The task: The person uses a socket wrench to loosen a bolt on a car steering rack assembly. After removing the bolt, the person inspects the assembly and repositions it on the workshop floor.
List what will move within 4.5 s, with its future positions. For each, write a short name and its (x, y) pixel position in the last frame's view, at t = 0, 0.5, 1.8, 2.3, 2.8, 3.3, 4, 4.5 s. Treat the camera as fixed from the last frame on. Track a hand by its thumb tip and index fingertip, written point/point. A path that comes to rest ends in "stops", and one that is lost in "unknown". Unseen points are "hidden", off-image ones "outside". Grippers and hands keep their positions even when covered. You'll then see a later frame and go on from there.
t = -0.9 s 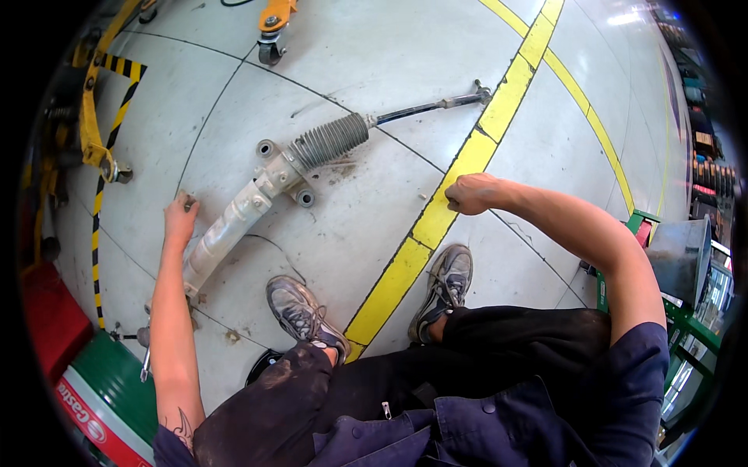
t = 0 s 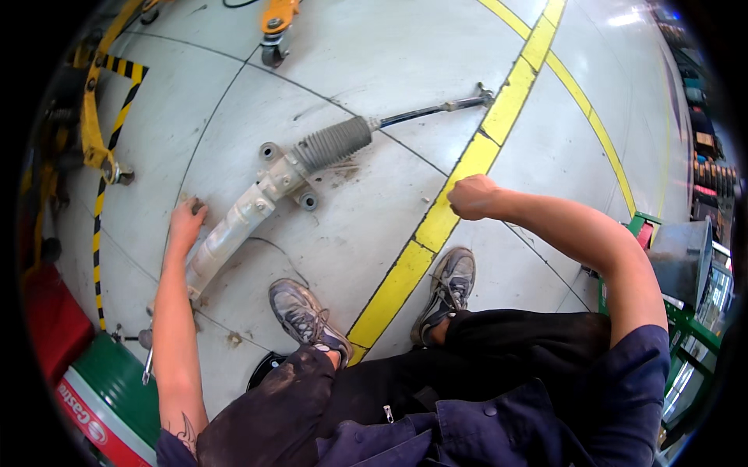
small dark metal bolt: (196, 207) (200, 205) hidden hidden hidden (170, 217) (170, 219) (185, 220)
left hand: (202, 206)/(198, 205) (205, 207)/(198, 198) (197, 237)/(183, 240) (196, 238)/(181, 241) (195, 238)/(184, 239) (173, 218)/(173, 221) (174, 219)/(173, 222) (189, 220)/(189, 222)

